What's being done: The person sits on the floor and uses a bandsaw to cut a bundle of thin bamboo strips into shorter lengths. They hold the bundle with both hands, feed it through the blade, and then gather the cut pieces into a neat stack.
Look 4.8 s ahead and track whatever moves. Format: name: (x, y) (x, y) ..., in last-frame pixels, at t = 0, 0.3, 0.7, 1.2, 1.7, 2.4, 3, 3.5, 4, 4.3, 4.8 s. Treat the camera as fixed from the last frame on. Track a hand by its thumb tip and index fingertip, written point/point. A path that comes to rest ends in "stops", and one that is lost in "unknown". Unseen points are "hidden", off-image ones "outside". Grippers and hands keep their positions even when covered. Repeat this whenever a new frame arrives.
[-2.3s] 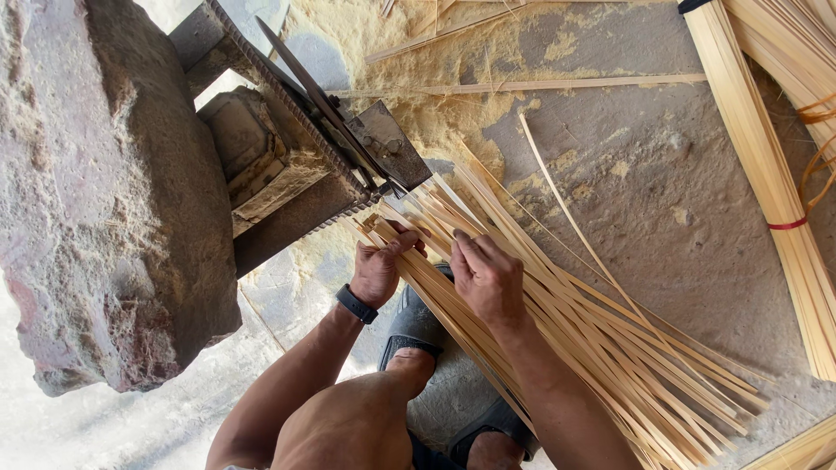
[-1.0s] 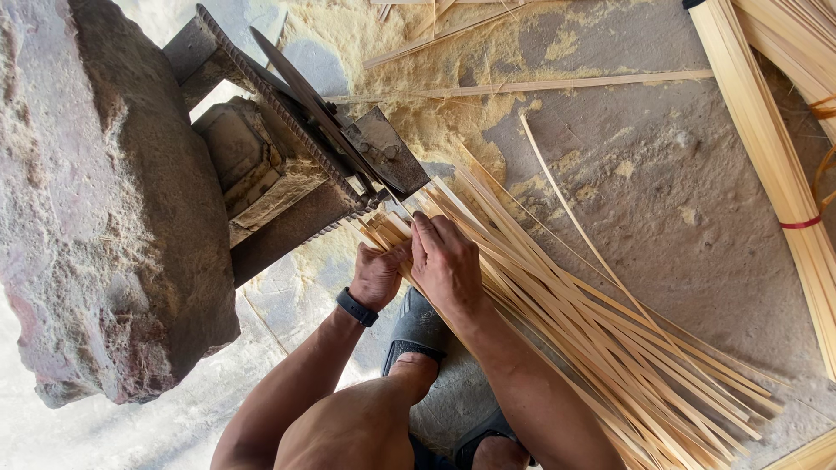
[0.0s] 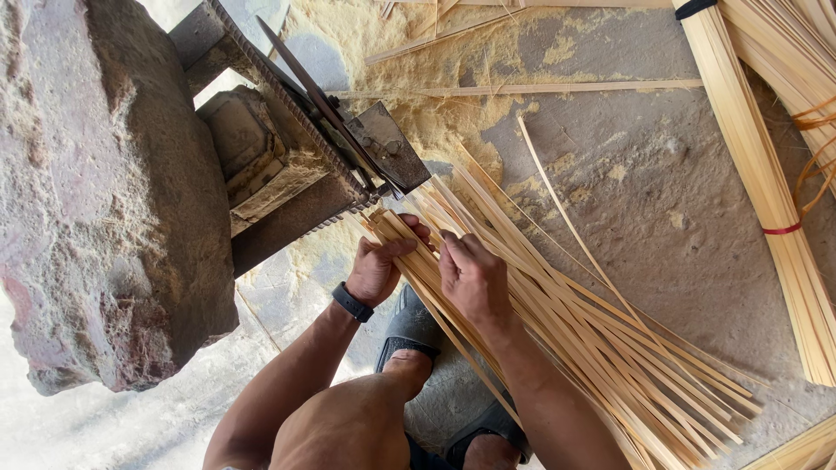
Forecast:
right hand: (444, 245)/(445, 232) (414, 224)/(417, 209) (464, 265)/(468, 248) (433, 242)/(436, 226) (410, 223)/(415, 206) (452, 258)/(453, 244) (460, 253)/(464, 237) (418, 227)/(421, 214) (461, 266)/(467, 249) (435, 244)/(437, 227) (410, 224)/(414, 207)

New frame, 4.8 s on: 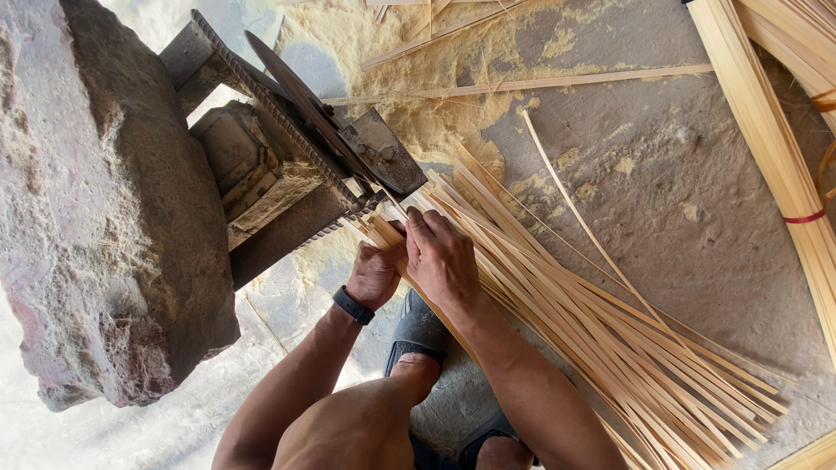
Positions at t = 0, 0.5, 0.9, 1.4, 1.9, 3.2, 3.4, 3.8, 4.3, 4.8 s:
right hand: (409, 229)/(413, 211) (453, 263)/(454, 248) (416, 231)/(419, 215) (455, 262)/(455, 249) (425, 231)/(425, 219) (451, 273)/(450, 261) (442, 256)/(444, 240) (415, 233)/(419, 215) (443, 253)/(443, 242) (472, 279)/(473, 260)

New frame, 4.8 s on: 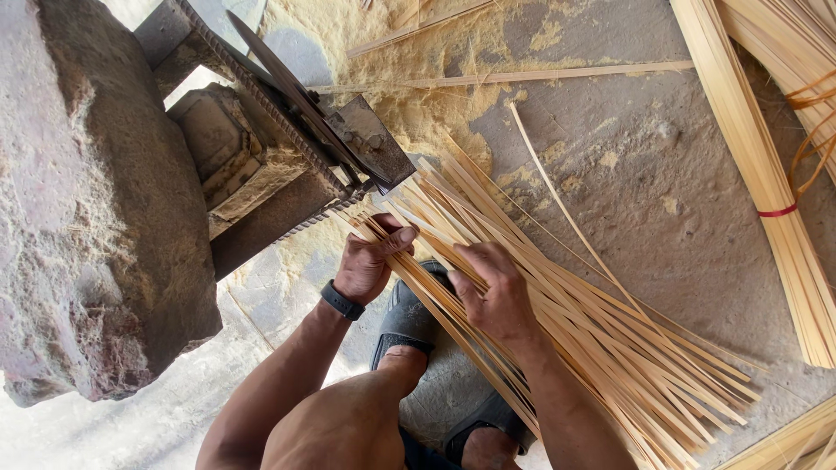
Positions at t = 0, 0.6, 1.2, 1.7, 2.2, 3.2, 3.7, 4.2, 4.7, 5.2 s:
handful of thin bamboo strips: (452, 313) (440, 316) (441, 315) (443, 313) (440, 312) (440, 307) (441, 310) (446, 315) (442, 310) (437, 303)
left hand: (404, 236)/(402, 227) (392, 232)/(392, 224) (393, 235)/(395, 215) (392, 235)/(391, 229) (396, 241)/(401, 222) (392, 234)/(397, 209) (390, 229)/(389, 216) (395, 226)/(395, 222) (393, 236)/(396, 212) (397, 232)/(400, 226)
right hand: (460, 269)/(461, 251) (402, 220)/(405, 205) (423, 236)/(425, 221) (426, 235)/(430, 220) (409, 221)/(411, 210) (444, 262)/(436, 261) (425, 229)/(428, 221) (427, 231)/(427, 224) (422, 233)/(425, 221) (445, 241)/(448, 228)

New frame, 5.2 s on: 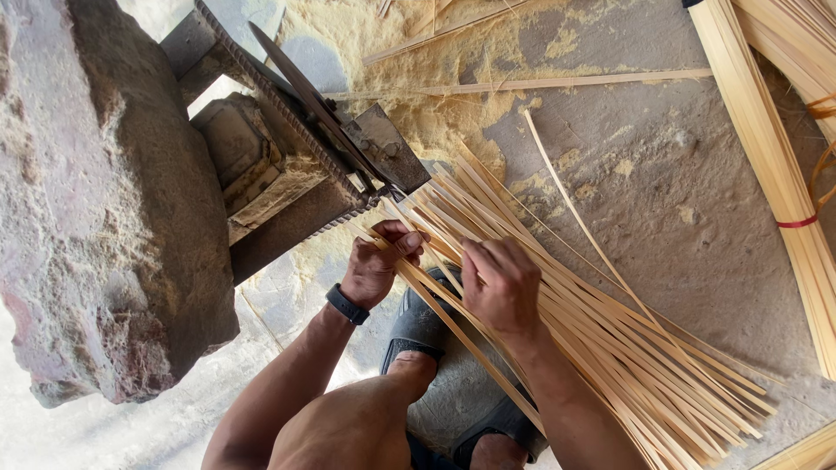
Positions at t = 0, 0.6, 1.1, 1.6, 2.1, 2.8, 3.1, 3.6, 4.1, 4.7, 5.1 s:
handful of thin bamboo strips: (449, 311) (450, 321) (455, 319) (452, 292) (441, 294) (444, 312) (445, 322) (448, 298) (409, 247) (453, 298) (396, 241)
left hand: (411, 239)/(413, 233) (402, 229)/(415, 233) (392, 223)/(411, 234) (419, 250)/(425, 233) (413, 238)/(420, 224) (401, 237)/(406, 228) (395, 236)/(399, 228) (413, 234)/(417, 221) (416, 258)/(424, 244) (397, 238)/(411, 227) (403, 241)/(417, 240)
right hand: (458, 249)/(462, 237) (415, 228)/(419, 211) (457, 277)/(467, 253) (454, 280)/(452, 270) (447, 261)/(448, 250) (436, 239)/(439, 230) (410, 223)/(413, 216) (458, 268)/(458, 251) (428, 234)/(429, 219) (467, 284)/(468, 273) (414, 220)/(419, 225)

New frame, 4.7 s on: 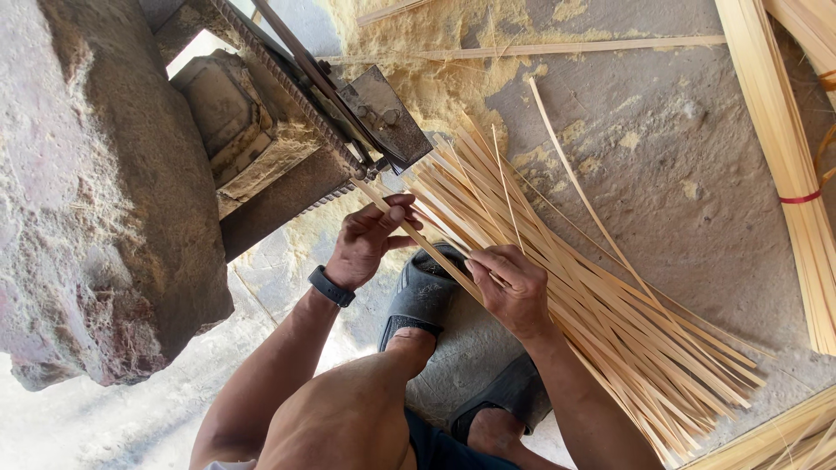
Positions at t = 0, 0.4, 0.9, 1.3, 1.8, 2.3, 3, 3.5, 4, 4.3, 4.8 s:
handful of thin bamboo strips: (455, 274) (395, 215) (439, 251) (408, 215) (459, 249) hidden hidden hidden hidden hidden hidden
loose pile of bamboo strips: (590, 295) (590, 295) (590, 295) (590, 295) (590, 295) (590, 295) (577, 299) (555, 317) (555, 309) (610, 282) outside
left hand: (397, 212)/(411, 201) (403, 216)/(417, 215) (413, 214)/(418, 211) (416, 230)/(422, 212) (409, 205)/(415, 202) (401, 192)/(411, 191) (529, 295)/(515, 303) (566, 294)/(555, 287) (588, 292)/(577, 286) (678, 297)/(658, 275) unknown
right hand: (469, 260)/(470, 249) (414, 193)/(420, 199) (453, 244)/(461, 223) (420, 209)/(424, 194) (468, 248)/(478, 224) (415, 202)/(418, 187) (561, 265)/(613, 236) (532, 341)/(545, 293) (539, 337)/(556, 298) (611, 343)/(613, 314) (796, 309)/outside

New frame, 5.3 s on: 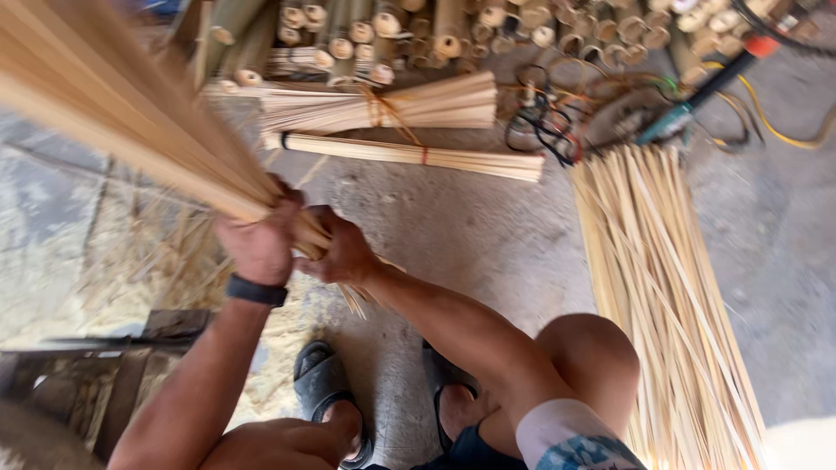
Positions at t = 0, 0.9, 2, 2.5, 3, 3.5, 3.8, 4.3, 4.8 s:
loose pile of bamboo strips: (255, 196) (669, 287) (657, 256) stops
bamboo strip bundle with red and black ties: (398, 154) (398, 154) (398, 154) (397, 175) (317, 243) (234, 248) (240, 248) (236, 245) (219, 248)
left hand: (292, 201)/(283, 189) (302, 285)/(314, 290) (301, 318)/(302, 312) (302, 322)/(295, 320) (260, 198)/(274, 201) (191, 216)/(195, 215) (194, 218)/(197, 216) (191, 215)/(192, 217) (161, 211)/(168, 213)
right hand: (289, 266)/(300, 209) (719, 317)/(744, 300) (462, 188)/(472, 154) (434, 180)/(438, 164) (423, 252)/(425, 227) (350, 264)/(346, 248) (357, 257)/(361, 253) (384, 248)/(388, 248) (403, 227)/(413, 239)

